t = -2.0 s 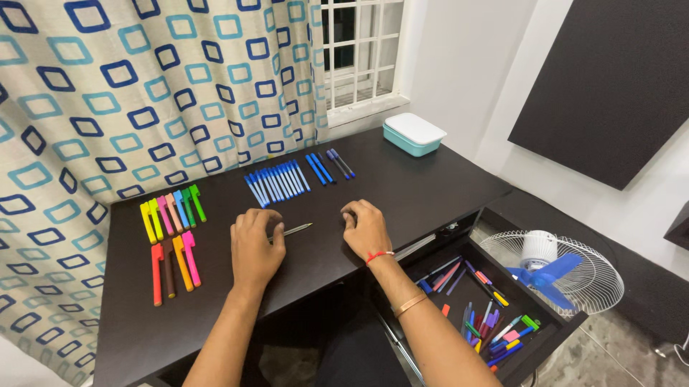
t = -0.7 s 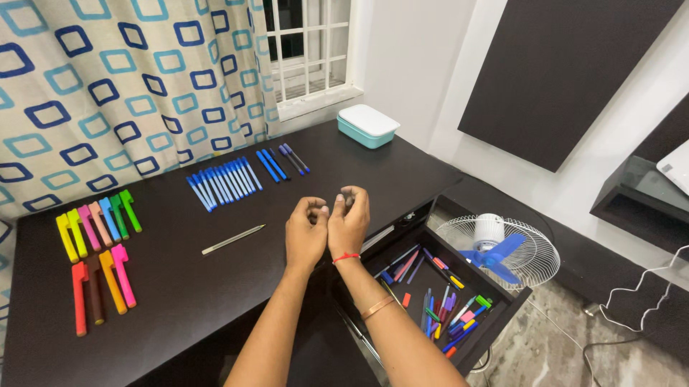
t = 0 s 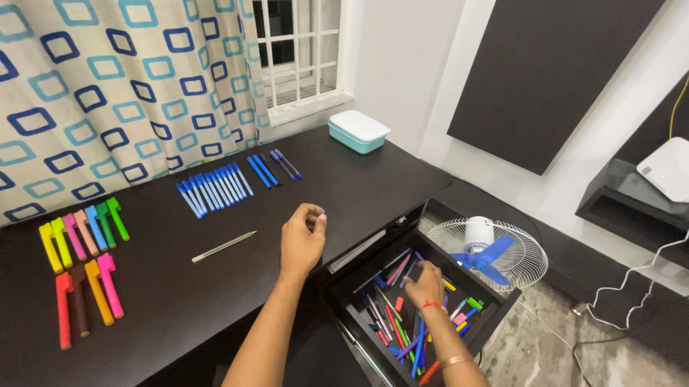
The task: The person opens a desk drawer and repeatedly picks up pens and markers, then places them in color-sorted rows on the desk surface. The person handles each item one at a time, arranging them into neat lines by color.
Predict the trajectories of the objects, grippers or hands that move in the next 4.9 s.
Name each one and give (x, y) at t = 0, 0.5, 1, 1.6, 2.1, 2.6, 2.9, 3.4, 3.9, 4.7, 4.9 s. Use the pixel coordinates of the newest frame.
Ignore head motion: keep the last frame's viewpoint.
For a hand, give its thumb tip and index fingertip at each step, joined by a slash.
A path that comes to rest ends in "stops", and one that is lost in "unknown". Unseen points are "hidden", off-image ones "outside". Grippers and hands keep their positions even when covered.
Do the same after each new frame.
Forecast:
yellow pen cap: (449, 286) (449, 286) (449, 286) (438, 282) (398, 220) (305, 195) (296, 199) (276, 202) (260, 215) (245, 231) (245, 233)
left hand: (323, 215)/(320, 213) (324, 214)/(322, 212) (325, 215)/(323, 213) (323, 214)/(323, 212) (325, 213)/(321, 209) (296, 208)/(286, 203) (293, 211)/(289, 206) (232, 221)/(228, 217) (229, 242)/(225, 239) stops
right hand: (406, 278)/(421, 264) (417, 299)/(424, 282) (441, 289)/(447, 272) (437, 286)/(441, 278) (397, 222)/(399, 213) (306, 195)/(310, 183) (299, 202)/(303, 190) (293, 197)/(291, 194) (278, 212)/(278, 206) (263, 224)/(261, 217) (263, 226)/(260, 219)

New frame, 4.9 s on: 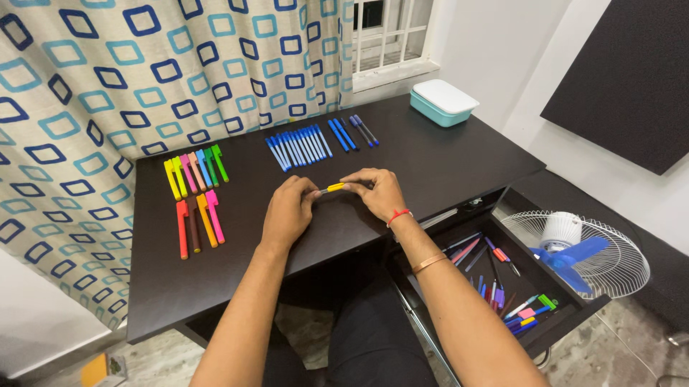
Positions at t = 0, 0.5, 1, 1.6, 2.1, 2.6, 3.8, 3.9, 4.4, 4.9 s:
clear pen with yellow tip: (318, 192) (308, 183) (339, 157) (375, 126) stops
yellow pen cap: (335, 187) (326, 172) (332, 135) (369, 109) (362, 114) stops
left hand: (318, 193)/(315, 193) (309, 183)/(312, 179) (341, 152)/(338, 155) (350, 155)/(344, 159) (353, 157)/(345, 159) (353, 158)/(345, 158) (358, 165)/(348, 161) (362, 166)/(351, 160) (384, 175)/(385, 169) (393, 183)/(391, 178)
right hand: (345, 186)/(343, 180) (344, 189)/(347, 172) (348, 182)/(349, 176) (380, 145)/(384, 140) (382, 131)/(382, 127) (385, 129)/(384, 124) (385, 154)/(381, 153) (386, 161)/(381, 160) (387, 177)/(384, 170) (446, 224)/(441, 221)

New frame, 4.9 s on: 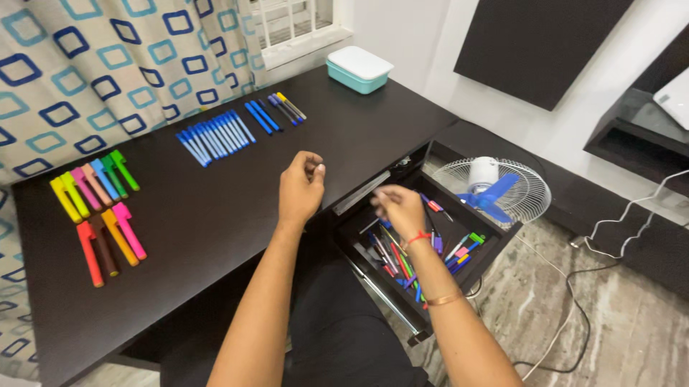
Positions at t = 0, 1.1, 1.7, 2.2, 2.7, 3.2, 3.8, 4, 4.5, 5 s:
clear pen with yellow tip: hidden hidden hidden hidden hidden (400, 258) (404, 260) (405, 263) (413, 221) (352, 164)
right hand: (380, 196)/(376, 194) (391, 267)/(390, 246) (424, 250)/(420, 239) (425, 247)/(421, 237) (420, 250)/(408, 238) (414, 261)/(406, 259) (406, 263)/(409, 258) (407, 266)/(408, 255) (413, 226)/(414, 217) (351, 170)/(357, 160)

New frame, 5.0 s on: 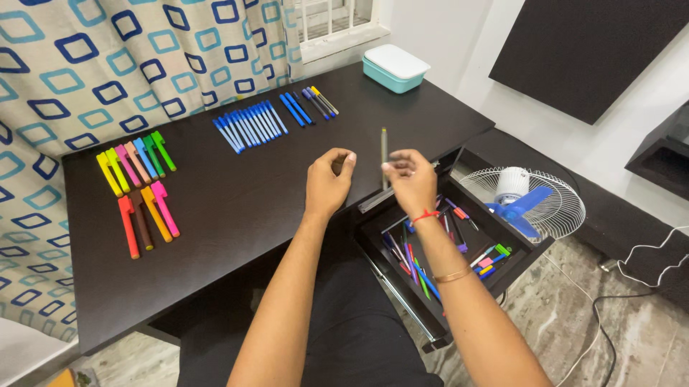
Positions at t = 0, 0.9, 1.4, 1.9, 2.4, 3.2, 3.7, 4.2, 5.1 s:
clear pen with yellow tip: (384, 161) (322, 156) (329, 156) (262, 167) (264, 173) stops
left hand: (353, 156)/(352, 157) (325, 148)/(323, 149) (328, 163)/(326, 158) (261, 170)/(260, 167) (264, 173)/(263, 169) (261, 168)/(258, 164) (328, 161)/(325, 153) (344, 160)/(339, 155) (347, 164)/(344, 160)
right hand: (383, 168)/(390, 157) (334, 149)/(334, 147) (332, 147)/(334, 146) (325, 155)/(328, 156) (325, 155)/(327, 156) (324, 154)/(327, 156) (329, 155)/(331, 154) (358, 190)/(354, 192) (461, 271)/(452, 257)

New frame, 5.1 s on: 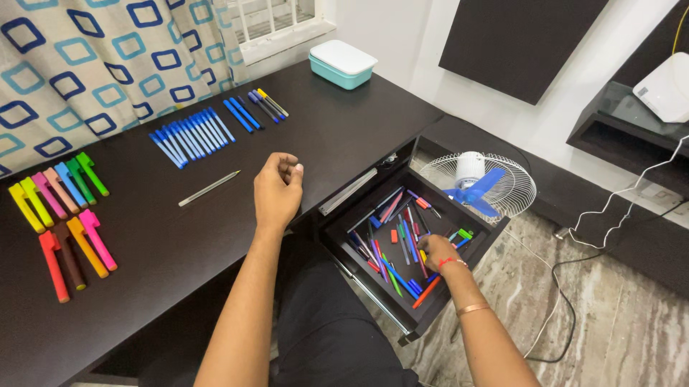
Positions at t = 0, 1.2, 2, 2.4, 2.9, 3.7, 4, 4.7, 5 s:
clear pen with yellow tip: (210, 188) (210, 188) (210, 188) (210, 188) (206, 185) (217, 180) (218, 183) (220, 183) (202, 158)
yellow pen cap: (423, 256) (317, 145) (263, 155) (257, 158) (252, 167) (246, 173) (242, 176) (243, 165) (180, 133)
left hand: (299, 167)/(295, 162) (295, 169)/(285, 159) (262, 161)/(251, 149) (202, 175)/(198, 171) (209, 186)/(204, 182) (216, 182)/(212, 179) (217, 184)/(214, 180) (220, 183)/(220, 178) (212, 161)/(210, 163)
right hand: (429, 259)/(420, 246) (316, 148)/(317, 136) (269, 161)/(270, 152) (266, 164)/(264, 154) (259, 169)/(257, 160) (254, 173)/(249, 165) (254, 173)/(249, 166) (263, 156)/(263, 149) (252, 170)/(255, 164)

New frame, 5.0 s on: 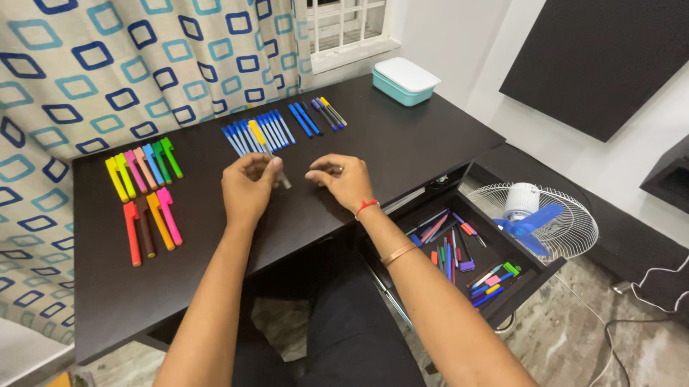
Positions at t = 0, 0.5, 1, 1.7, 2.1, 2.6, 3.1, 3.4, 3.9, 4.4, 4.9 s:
clear pen with yellow tip: (271, 157) (303, 143) (346, 109) (335, 110) stops
yellow pen cap: (256, 132) (287, 122) (337, 90) (323, 99) stops
left hand: (277, 161)/(274, 162) (309, 143)/(308, 149) (340, 160)/(330, 164) (343, 162)/(332, 166) (342, 161)/(333, 165) (344, 167)/(334, 163) (361, 160)/(361, 164) (369, 162)/(370, 166) (372, 169)/(371, 173) stops
right hand: (310, 173)/(313, 168) (318, 167)/(321, 159) (355, 131)/(360, 125) (343, 115)/(343, 112) (349, 117)/(350, 113) (349, 155)/(348, 147) (362, 163)/(361, 161) (370, 178)/(369, 168) (436, 239)/(443, 229) (470, 275)/(484, 265) (470, 260)/(484, 254)

